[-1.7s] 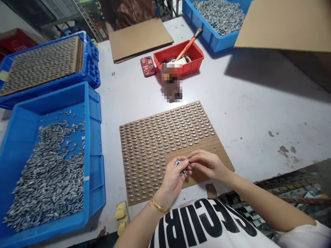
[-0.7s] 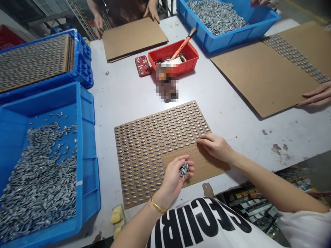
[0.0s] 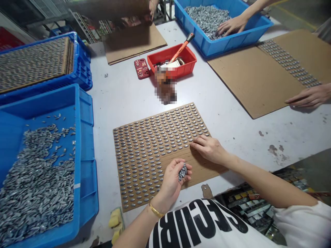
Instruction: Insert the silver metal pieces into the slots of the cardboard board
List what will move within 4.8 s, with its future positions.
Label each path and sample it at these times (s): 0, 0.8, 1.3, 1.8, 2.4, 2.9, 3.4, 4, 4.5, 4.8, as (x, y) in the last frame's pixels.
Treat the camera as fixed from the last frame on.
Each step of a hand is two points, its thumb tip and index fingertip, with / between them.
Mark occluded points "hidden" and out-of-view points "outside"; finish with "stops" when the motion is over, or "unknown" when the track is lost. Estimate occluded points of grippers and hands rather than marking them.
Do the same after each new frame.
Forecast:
handful of silver metal pieces: (183, 172) (179, 165) (178, 168) (184, 171) (184, 172) (182, 173) (181, 173) (182, 173) (186, 168) (186, 166)
left hand: (184, 162)/(185, 163) (189, 161)/(185, 160) (186, 161)/(184, 158) (186, 160)/(186, 160) (188, 163)/(189, 160) (186, 163)/(187, 161) (186, 164)/(185, 162) (189, 165)/(187, 162) (194, 162)/(191, 161) (199, 163)/(194, 161)
right hand: (196, 147)/(191, 147) (192, 162)/(190, 164) (193, 163)/(190, 165) (208, 142)/(205, 141) (205, 140)/(202, 140) (205, 141)/(202, 141) (206, 141)/(203, 143) (205, 141)/(201, 142) (200, 164)/(195, 162) (199, 161)/(198, 160)

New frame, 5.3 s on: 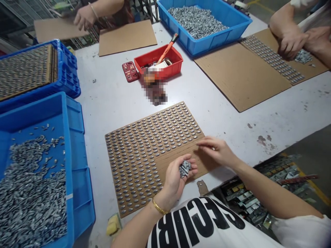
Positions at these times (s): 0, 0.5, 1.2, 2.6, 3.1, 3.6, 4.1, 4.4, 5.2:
handful of silver metal pieces: (185, 168) (184, 172) (180, 173) (178, 174) (170, 176) (156, 180) (157, 174) (158, 179) (162, 184)
silver oval metal piece: (197, 145) (198, 135) (199, 134) (196, 135) hidden hidden hidden hidden hidden
silver oval metal piece: hidden hidden hidden hidden hidden hidden hidden (165, 169) (172, 158)
left hand: (186, 158)/(191, 157) (186, 161)/(185, 162) (186, 163)/(185, 162) (183, 165)/(181, 163) (174, 168)/(173, 165) (161, 170)/(162, 169) (160, 164)/(163, 165) (163, 169)/(164, 170) (162, 175)/(164, 169)
right hand: (202, 147)/(197, 145) (202, 136)/(199, 137) (202, 136)/(200, 137) (197, 138)/(195, 137) (185, 129)/(179, 122) (159, 95)/(155, 88) (167, 156)/(159, 152) (167, 170)/(164, 170) (178, 159)/(173, 160)

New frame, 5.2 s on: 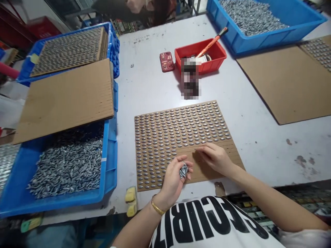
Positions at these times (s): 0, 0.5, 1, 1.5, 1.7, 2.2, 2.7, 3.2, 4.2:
handful of silver metal pieces: (184, 170) (174, 178) (172, 171) (176, 169) (178, 170) (180, 172) (180, 167) (183, 166) (184, 167)
silver oval metal piece: (195, 150) (179, 150) (180, 150) hidden hidden hidden hidden hidden hidden
silver oval metal piece: hidden hidden hidden (185, 162) (185, 150) (186, 147) hidden hidden hidden
left hand: (185, 162)/(186, 157) (178, 168)/(181, 165) (179, 165)/(178, 162) (182, 161)/(182, 162) (178, 161)/(180, 156) (182, 160)/(185, 158) (187, 159)/(185, 161) (192, 161)/(189, 162) (192, 161)/(189, 155)
right hand: (202, 152)/(197, 152) (186, 154)/(180, 153) (186, 154)/(180, 152) (191, 163)/(187, 164) (194, 153)/(187, 153) (193, 153)/(186, 152) (191, 162)/(187, 162) (195, 163)/(192, 163) (196, 160)/(189, 153)

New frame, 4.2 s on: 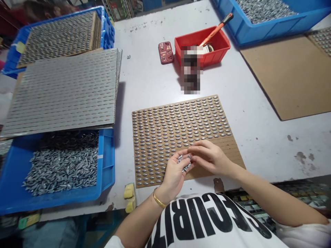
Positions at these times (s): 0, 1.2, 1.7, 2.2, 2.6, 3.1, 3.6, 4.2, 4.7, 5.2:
handful of silver metal pieces: (184, 164) (189, 166) (188, 166) (186, 163) (189, 160) (175, 158) (179, 167) (170, 173) (167, 172) (172, 168)
silver oval metal piece: (189, 154) (200, 143) (197, 142) (196, 142) hidden hidden hidden hidden hidden hidden
left hand: (191, 158)/(189, 152) (195, 157)/(195, 156) (194, 158)/(194, 155) (193, 156)/(190, 154) (200, 156)/(194, 153) (177, 146)/(180, 148) (180, 159)/(181, 155) (173, 163)/(176, 158) (173, 165)/(173, 161) (180, 161)/(178, 161)
right hand: (195, 157)/(188, 150) (205, 147)/(200, 143) (201, 143)/(197, 145) (201, 146)/(196, 143) (204, 161)/(194, 155) (207, 155)/(202, 152) (194, 152)/(192, 153) (185, 153)/(182, 154) (183, 151)/(179, 152) (183, 164)/(181, 162)

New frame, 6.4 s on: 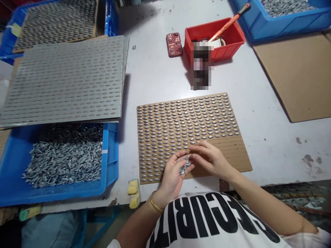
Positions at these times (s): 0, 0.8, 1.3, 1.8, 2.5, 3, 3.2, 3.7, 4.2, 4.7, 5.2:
handful of silver metal pieces: (184, 166) (181, 160) (186, 164) (187, 165) (192, 165) (186, 166) (182, 170) (179, 174) (178, 174) (183, 168) (178, 167)
silver oval metal piece: hidden hidden hidden hidden hidden (196, 161) (195, 167) (185, 151) (185, 151) hidden hidden
left hand: (187, 160)/(185, 153) (186, 155)/(186, 150) (190, 157)/(190, 153) (196, 160)/(193, 159) (200, 161)/(199, 156) (196, 162)/(193, 160) (194, 167)/(190, 167) (181, 166)/(180, 162) (183, 165)/(184, 160) (195, 167)/(190, 162) (182, 160)/(181, 154)
right hand: (195, 155)/(189, 149) (203, 150)/(199, 150) (203, 148)/(197, 148) (204, 160)/(197, 156) (210, 147)/(203, 146) (199, 162)/(195, 162) (196, 168)/(195, 169) (191, 155)/(184, 154) (192, 154)/(185, 153) (197, 167)/(195, 169) (201, 156)/(198, 156)

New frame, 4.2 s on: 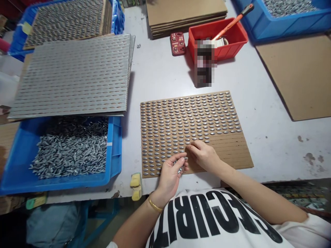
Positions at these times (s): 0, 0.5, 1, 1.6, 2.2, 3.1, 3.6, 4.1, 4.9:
handful of silver metal pieces: (179, 167) (185, 161) (180, 160) (183, 164) (184, 161) (191, 167) (195, 168) (188, 163) (194, 162)
silver oval metal piece: hidden hidden hidden hidden (194, 156) (199, 145) (198, 145) (193, 146) hidden
left hand: (185, 159)/(185, 154) (196, 160)/(192, 156) (184, 153)/(183, 148) (181, 153)/(184, 151) (194, 158)/(192, 155) (198, 156)/(194, 148) (202, 158)/(200, 151) (190, 158)/(189, 151) (203, 155)/(205, 157)
right hand: (194, 150)/(187, 149) (199, 160)/(197, 162) (203, 151)/(199, 150) (196, 148)/(194, 148) (198, 156)/(196, 157) (207, 148)/(199, 147) (207, 149)/(198, 146) (199, 150)/(192, 147) (209, 157)/(204, 156)

